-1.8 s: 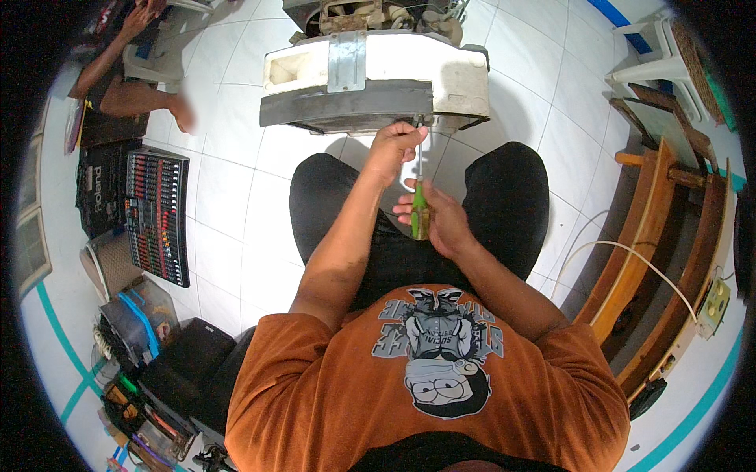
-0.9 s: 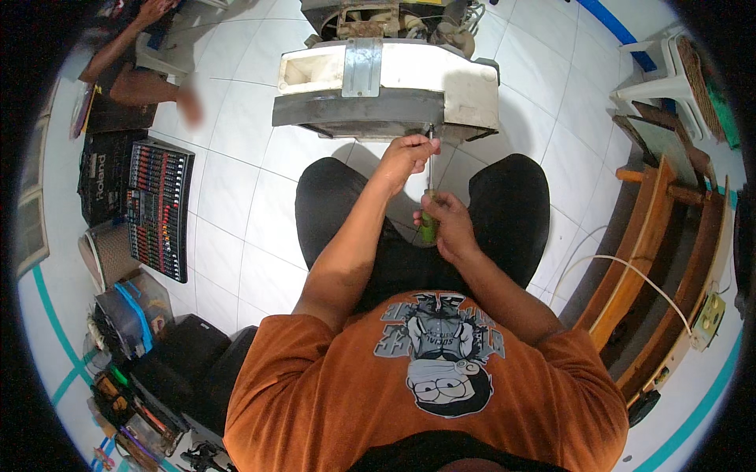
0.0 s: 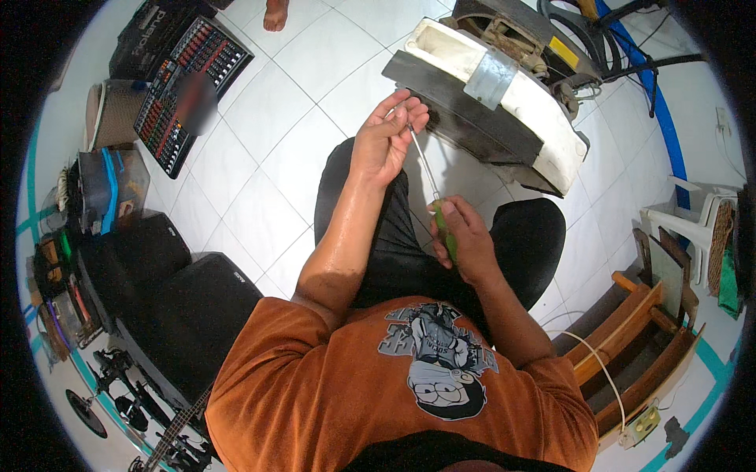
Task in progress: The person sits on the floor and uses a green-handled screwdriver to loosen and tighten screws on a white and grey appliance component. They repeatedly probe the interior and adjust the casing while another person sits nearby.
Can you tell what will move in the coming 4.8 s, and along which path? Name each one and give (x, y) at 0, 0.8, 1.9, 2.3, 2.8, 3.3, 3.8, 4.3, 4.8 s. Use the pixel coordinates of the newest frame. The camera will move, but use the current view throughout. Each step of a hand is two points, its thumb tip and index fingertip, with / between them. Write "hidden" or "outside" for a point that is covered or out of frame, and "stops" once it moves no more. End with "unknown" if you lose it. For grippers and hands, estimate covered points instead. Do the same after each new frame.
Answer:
green-handled screwdriver: (438, 206) (400, 196) (369, 159) (358, 156) (349, 149) (353, 150) (358, 156) (353, 152) (350, 149)
left hand: (401, 110)/(406, 94) (398, 103)/(404, 108) (401, 89)/(404, 92) (373, 98)/(377, 116) (345, 161)/(340, 161) (336, 158)/(343, 164) (342, 159)/(355, 170) (340, 165)/(349, 177) (333, 158)/(338, 166)
right hand: (445, 204)/(431, 211) (400, 190)/(393, 197) (365, 147)/(369, 148) (355, 143)/(360, 143) (359, 127)/(361, 134) (368, 114)/(363, 121) (369, 109)/(364, 121) (369, 109)/(361, 116) (369, 107)/(364, 114)

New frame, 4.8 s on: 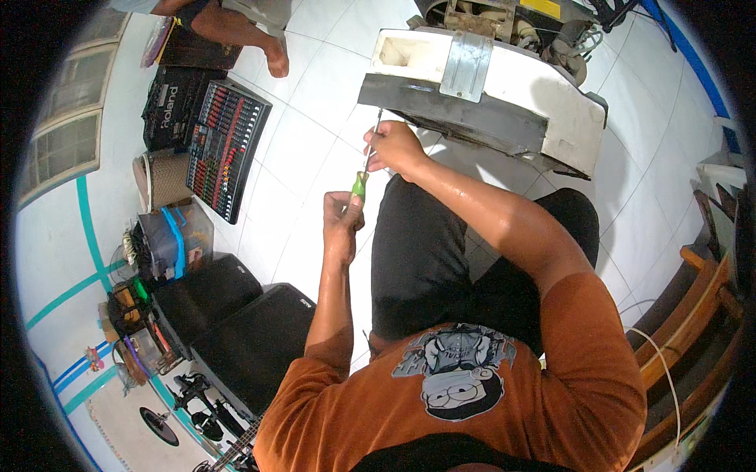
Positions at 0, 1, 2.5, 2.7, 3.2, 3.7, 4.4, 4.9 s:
green-handled screwdriver: (360, 179) (369, 186) (360, 182) (371, 181) (362, 177) (354, 176) (360, 186) (662, 191)
left hand: (345, 192)/(356, 196) (359, 196)/(369, 209) (366, 205)/(353, 203) (355, 195)/(370, 197) (368, 201)/(363, 196) (361, 194)/(345, 195) (372, 206)/(357, 203) (350, 70)/(335, 59)
right hand: (366, 135)/(365, 142) (367, 140)/(368, 147) (365, 132)/(366, 142) (368, 127)/(367, 136) (367, 125)/(365, 135) (366, 132)/(365, 144) (365, 144)/(360, 149) (695, 153)/(686, 144)

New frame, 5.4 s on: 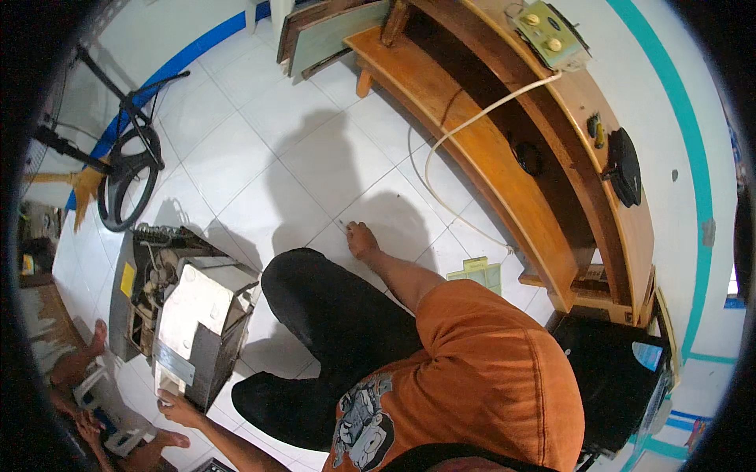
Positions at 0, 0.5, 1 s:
right hand: (347, 232)/(351, 229) (324, 236)/(330, 235) (256, 235)/(259, 232)

